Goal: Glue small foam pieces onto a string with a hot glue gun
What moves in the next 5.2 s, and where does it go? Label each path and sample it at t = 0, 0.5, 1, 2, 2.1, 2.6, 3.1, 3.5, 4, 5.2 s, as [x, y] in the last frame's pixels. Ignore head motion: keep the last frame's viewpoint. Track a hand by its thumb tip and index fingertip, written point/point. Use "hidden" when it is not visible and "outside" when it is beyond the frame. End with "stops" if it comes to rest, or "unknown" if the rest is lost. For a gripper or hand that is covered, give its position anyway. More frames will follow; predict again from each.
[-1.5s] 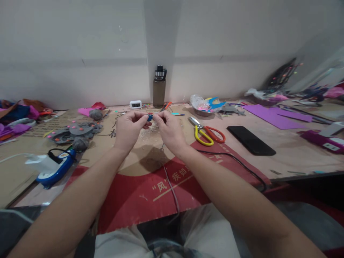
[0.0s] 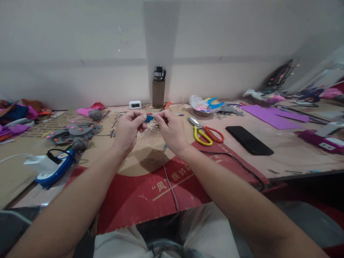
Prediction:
blue hot glue gun: hidden hidden hidden hidden hidden hidden hidden [179, 126] hidden [172, 120]
small blue foam piece: [149, 119] [151, 119] [153, 118] [152, 125] [150, 125] [151, 123] [152, 124] [140, 116] [96, 103] [130, 114]
grey string: [164, 166] [164, 166] [164, 166] [165, 166] [164, 166] [164, 165] [165, 166] [163, 162] [165, 163] [159, 162]
left hand: [146, 116]/[146, 117] [148, 116]/[147, 117] [147, 116]/[150, 113] [154, 121]/[155, 124] [154, 121]/[154, 124] [153, 118]/[153, 122] [156, 122]/[155, 122] [140, 113]/[140, 114] [95, 101]/[95, 104] [129, 111]/[129, 113]
right hand: [155, 114]/[157, 122] [155, 116]/[156, 121] [158, 115]/[159, 120] [155, 120]/[157, 124] [154, 120]/[156, 124] [154, 120]/[155, 122] [155, 120]/[157, 123] [154, 123]/[153, 127] [155, 118]/[154, 124] [170, 127]/[173, 127]

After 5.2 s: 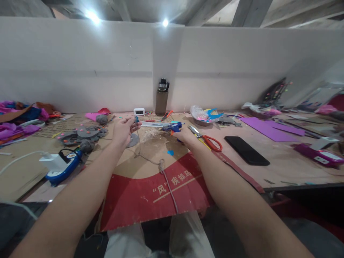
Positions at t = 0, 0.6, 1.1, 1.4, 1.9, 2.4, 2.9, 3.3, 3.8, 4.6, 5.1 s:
blue hot glue gun: [174, 128] [164, 118] [162, 120] stops
right hand: [173, 134]/[175, 134] [161, 128]/[159, 126] [159, 130]/[159, 128] [158, 130]/[158, 126] stops

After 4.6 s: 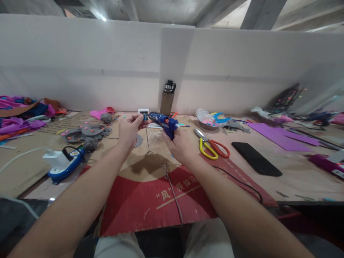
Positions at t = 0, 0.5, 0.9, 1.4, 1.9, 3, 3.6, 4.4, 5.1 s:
blue hot glue gun: [167, 123] [166, 122] [166, 122] [166, 122] [176, 119] [187, 135] stops
small blue foam piece: [145, 117] [144, 116] [144, 115] [146, 117] [144, 118] [146, 120] [157, 124] [161, 126] [160, 128]
left hand: [144, 115]/[145, 116] [143, 115]/[143, 115] [143, 114]/[144, 115] [145, 115]/[146, 117] [143, 116]/[143, 116] [146, 118]/[146, 119] [155, 123]/[155, 124] [160, 124]/[161, 124] [161, 125]/[160, 127]
right hand: [164, 132]/[164, 125] [164, 132]/[164, 126] [164, 132]/[164, 127] [164, 132]/[163, 125] [169, 128]/[169, 128] outside/[138, 235] [160, 128]/[166, 125] [164, 124]/[163, 129] [164, 125]/[164, 134]

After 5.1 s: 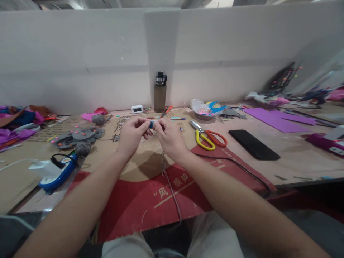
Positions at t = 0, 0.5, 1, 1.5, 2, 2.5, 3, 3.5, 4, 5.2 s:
blue hot glue gun: [180, 130] [180, 130] [180, 130] [180, 130] [180, 130] [180, 130] [180, 130] [180, 130] [180, 130] [170, 115]
small blue foam piece: [151, 125] [152, 126] [154, 128] [155, 130] [154, 130] [153, 129] [152, 129] [155, 130] [149, 125] [133, 117]
grey string: [164, 171] [165, 172] [164, 171] [165, 171] [165, 171] [165, 171] [165, 171] [165, 171] [165, 172] [155, 172]
left hand: [151, 122]/[151, 124] [153, 123]/[151, 124] [155, 125]/[155, 126] [156, 126]/[154, 128] [156, 127]/[156, 124] [154, 125]/[154, 128] [154, 124]/[151, 125] [156, 127]/[156, 129] [146, 121]/[147, 124] [130, 116]/[130, 119]
right hand: [155, 122]/[156, 131] [155, 122]/[157, 130] [157, 123]/[160, 132] [158, 124]/[161, 133] [158, 124]/[160, 133] [157, 124]/[158, 131] [157, 126]/[157, 127] [159, 127]/[160, 131] [152, 134]/[150, 139] [168, 126]/[168, 120]

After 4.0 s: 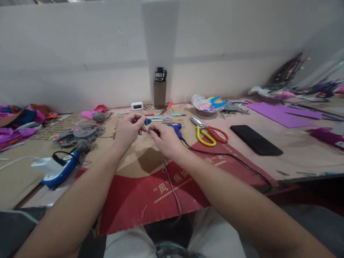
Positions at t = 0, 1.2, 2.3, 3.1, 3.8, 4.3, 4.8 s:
blue hot glue gun: [175, 128] [171, 111] [153, 116] [153, 116] [153, 116] [153, 116] [168, 116]
small blue foam piece: [148, 121] [132, 114] [135, 116] [136, 116] [135, 116] stops
grey string: [164, 168] [155, 168] stops
left hand: [145, 118]/[146, 121] [129, 112]/[130, 116] [134, 114]/[134, 117] [134, 114]/[134, 118] [134, 113]/[134, 117] [134, 113]/[134, 118] [132, 113]/[133, 115]
right hand: [151, 130]/[149, 135] [168, 123]/[168, 116] [156, 128]/[153, 124] [156, 129]/[152, 123] [155, 129]/[152, 122] [155, 129]/[152, 121] [167, 126]/[168, 124]

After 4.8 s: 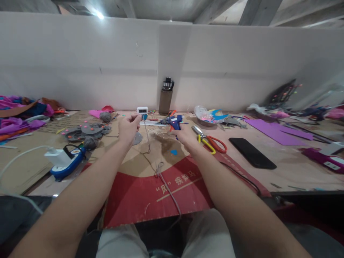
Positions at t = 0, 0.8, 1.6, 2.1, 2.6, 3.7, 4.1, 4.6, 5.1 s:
blue hot glue gun: [174, 122] [182, 132] stops
small blue foam piece: [145, 116] [150, 120] [146, 117] [150, 117] [155, 118] [155, 119] [156, 118] [159, 121] [157, 122]
grey string: [159, 169] [161, 166] [161, 168] [163, 162] [166, 165] [167, 167] [167, 167] [167, 166] [166, 169]
left hand: [142, 116]/[142, 117] [146, 119]/[147, 119] [142, 117]/[142, 119] [146, 118]/[148, 118] [152, 118]/[151, 118] [153, 118]/[153, 120] [153, 118]/[154, 120] [157, 118]/[159, 119] [156, 122]/[155, 124]
right hand: [172, 131]/[173, 130] [150, 124]/[154, 121] unknown

